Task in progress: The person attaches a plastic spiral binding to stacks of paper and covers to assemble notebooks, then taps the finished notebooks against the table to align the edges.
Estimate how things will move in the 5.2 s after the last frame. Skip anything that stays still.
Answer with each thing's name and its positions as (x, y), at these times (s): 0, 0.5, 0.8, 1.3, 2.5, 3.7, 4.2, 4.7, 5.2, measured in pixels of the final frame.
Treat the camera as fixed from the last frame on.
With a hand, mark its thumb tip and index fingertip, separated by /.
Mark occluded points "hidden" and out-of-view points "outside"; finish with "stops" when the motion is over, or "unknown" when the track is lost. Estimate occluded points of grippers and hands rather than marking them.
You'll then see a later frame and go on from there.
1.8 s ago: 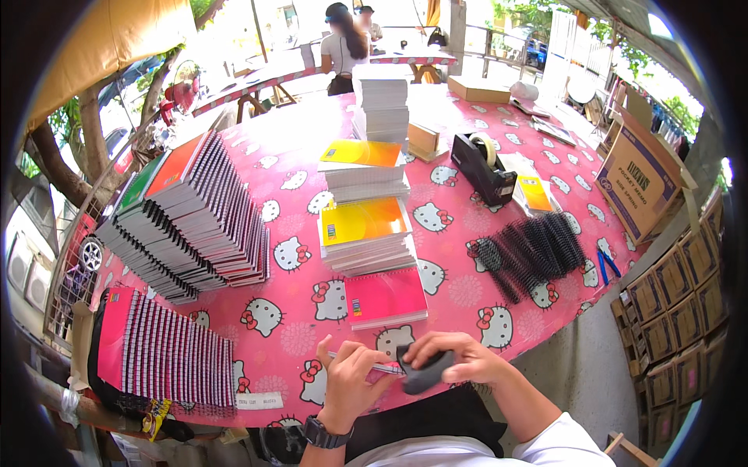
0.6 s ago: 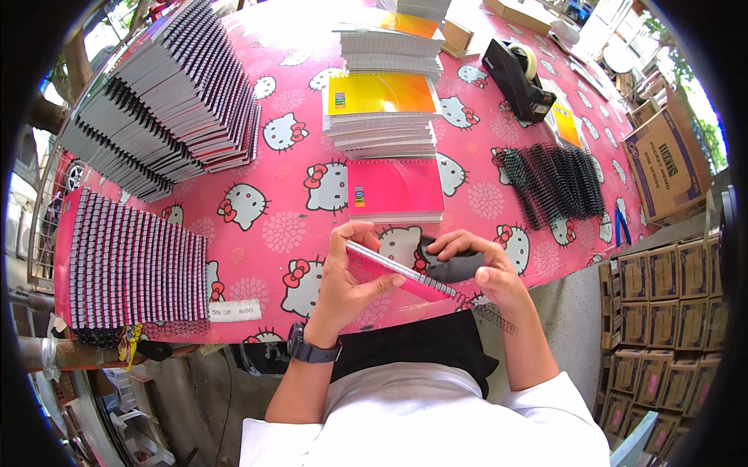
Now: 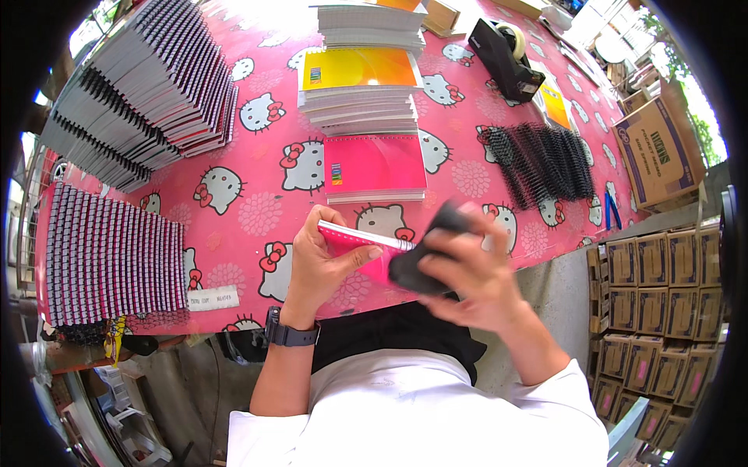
pink notebook: (365, 251) (374, 257) (364, 254) (371, 267) (372, 263) (403, 269) (385, 264) (384, 283) (385, 271)
black spiral coil: (406, 245) (416, 266) (408, 246) (446, 293) (413, 256) (433, 263) (449, 269) (410, 290) (439, 288)
black rubber pad: (428, 255) (455, 276) (421, 272) (431, 262) (455, 216) (455, 216) (453, 223) (450, 283) (440, 266)
left hand: (377, 249)/(343, 230) (389, 271)/(321, 197) (384, 267)/(333, 217) (383, 277)/(326, 212) (376, 263)/(343, 217) (390, 271)/(398, 256) (378, 270)/(369, 252) (381, 287)/(373, 271) (382, 271)/(380, 248)
right hand: (434, 295)/(434, 267) (485, 307)/(452, 260) (434, 321)/(426, 289) (458, 287)/(432, 256) (417, 269)/(415, 251) (454, 263)/(448, 252) (450, 257)/(457, 203) (468, 310)/(430, 276) (462, 291)/(417, 261)

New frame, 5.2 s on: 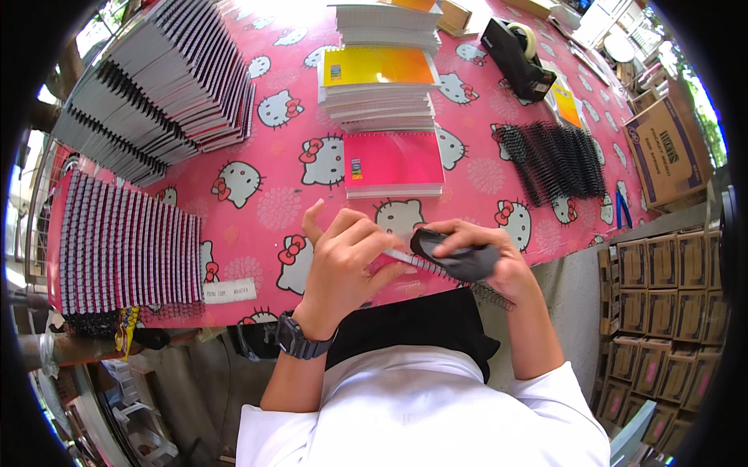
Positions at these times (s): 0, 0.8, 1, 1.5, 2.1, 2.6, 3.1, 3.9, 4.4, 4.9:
pink notebook: (403, 264) (382, 258) (384, 258) (408, 265) (419, 281) (414, 275) (397, 258) (400, 252) (400, 252) (420, 268)
black spiral coil: (456, 280) (413, 272) (475, 298) (462, 284) (461, 282) (462, 287) (432, 252) (429, 250) (428, 250) (467, 274)
black rubber pad: (458, 257) (443, 268) (441, 262) (437, 251) (442, 240) (465, 214) (484, 200) (484, 200) (484, 200) (475, 214)
left hand: (400, 264)/(399, 241) (405, 272)/(366, 241) (404, 271)/(368, 241) (398, 263)/(375, 235) (404, 277)/(406, 257) (400, 273)/(400, 247) (403, 264)/(387, 243) (414, 255)/(390, 244) (414, 257)/(391, 246) (405, 269)/(385, 253)
right hand: (479, 281)/(435, 254) (462, 283)/(422, 250) (459, 283)/(421, 251) (471, 271)/(420, 246) (470, 263)/(432, 231) (462, 248)/(469, 200) (421, 264)/(421, 242) (424, 257)/(426, 243) (424, 257)/(415, 233) (475, 235)/(476, 195)

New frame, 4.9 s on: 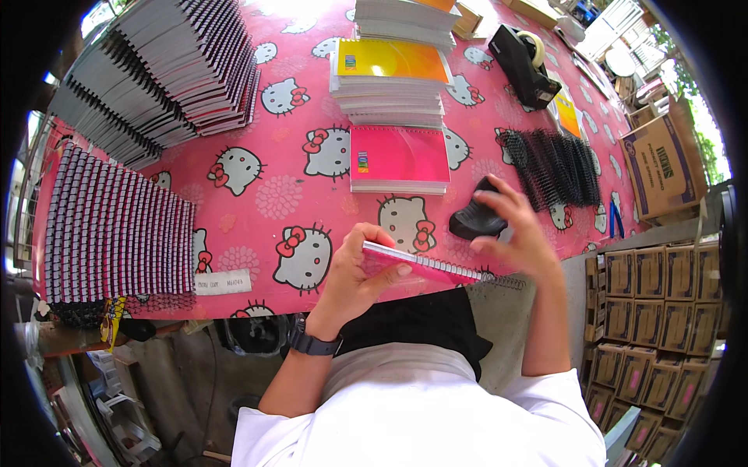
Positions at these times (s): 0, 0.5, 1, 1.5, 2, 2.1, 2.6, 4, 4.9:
pink notebook: (421, 266) (419, 278) (417, 278) (427, 257) (416, 247) (415, 247) (396, 258) (368, 261) (405, 272)
black spiral coil: (467, 273) (448, 291) (437, 284) (425, 244) (428, 241) (428, 244) hidden hidden hidden
black rubber pad: (477, 215) (454, 251) (451, 229) (524, 233) stops
left hand: (406, 266)/(385, 250) (406, 278)/(387, 257) (397, 274)/(385, 257) (414, 256)/(403, 239) (404, 251)/(393, 238) (404, 255)/(392, 241) (400, 261)/(391, 245) (372, 269)/(347, 249) (392, 259)/(364, 218)
right hand: (475, 235)/(479, 195) (462, 286)/(442, 254) (453, 256)/(451, 214) (436, 254)/(442, 236) (424, 256)/(430, 235) (421, 262)/(429, 237) (412, 278)/(424, 249) (385, 285)/(395, 259) (428, 239)/(424, 227)

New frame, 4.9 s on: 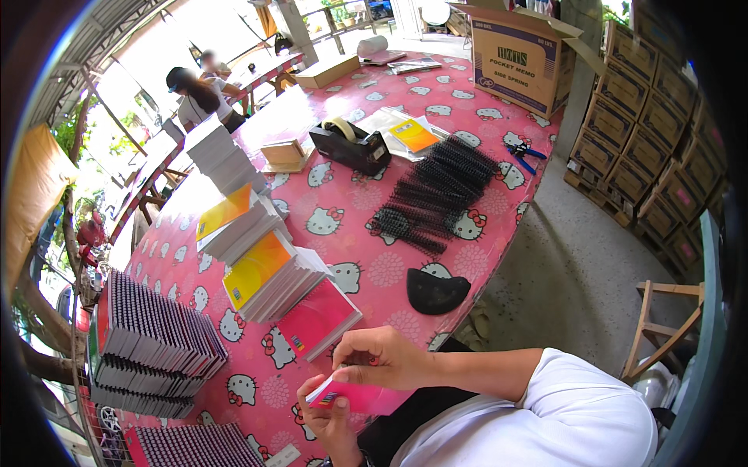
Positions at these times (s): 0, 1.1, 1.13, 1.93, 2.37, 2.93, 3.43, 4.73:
pink notebook: (354, 397) (344, 417) (338, 420) outside outside (141, 464) (137, 450) (137, 450)
black rubber pad: (435, 292) (435, 292) (435, 292) (435, 292) (435, 292) (435, 292) (435, 292) (353, 261)
left hand: (341, 394)/(315, 379) (334, 425)/(335, 408) (325, 426)/(320, 409) (126, 447)/(122, 442) outside/(130, 456) outside/(128, 454) outside/(114, 445) (332, 339)/(321, 326)
right hand: (338, 378)/(337, 368) (376, 422)/(347, 399) (375, 415)/(344, 388) (376, 375)/(366, 370) (377, 376)/(370, 373) (369, 389)/(361, 386) (366, 392)/(355, 390) (365, 279)/(358, 267)

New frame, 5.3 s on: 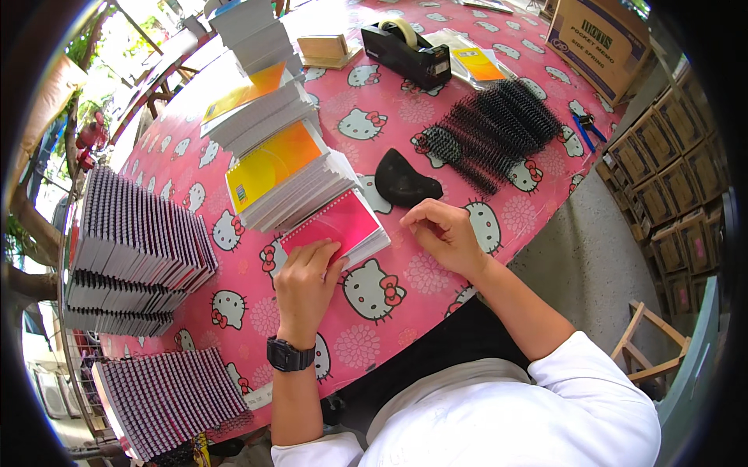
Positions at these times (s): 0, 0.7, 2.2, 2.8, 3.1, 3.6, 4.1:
pink notebook: (334, 230) (334, 229) (334, 312) (361, 304) (357, 301) (372, 304) (370, 302)
black spiral coil: hidden hidden hidden hidden (455, 163) (421, 211) (442, 264)
left hand: (339, 259)/(334, 244) (338, 260)/(335, 242) (326, 324)/(296, 307) (347, 311)/(352, 290) (357, 303)/(360, 286) (380, 303)/(379, 292) (391, 299)/(386, 287)
right hand: (417, 229)/(407, 222) (401, 240)/(389, 225) (355, 300)/(353, 288) (422, 196)/(422, 189) (447, 167)/(451, 155) (439, 229)/(421, 205) (437, 275)/(421, 265)

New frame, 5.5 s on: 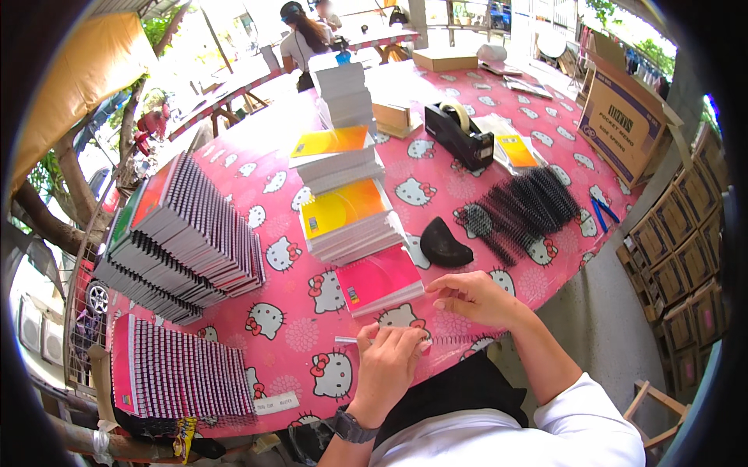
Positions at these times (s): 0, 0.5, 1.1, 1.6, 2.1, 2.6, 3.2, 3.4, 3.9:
black rubber pad: (444, 244) (444, 244) (444, 244) (444, 244) (444, 244) (445, 243) (452, 244) (437, 245) (424, 265)
right hand: (436, 308)/(428, 293) outside (363, 71)/(349, 64) (316, 51)/(314, 33) (340, 55)/(336, 34) (449, 264)/(443, 242) (459, 276)/(450, 246) (447, 293)/(428, 266) (426, 298)/(413, 263)

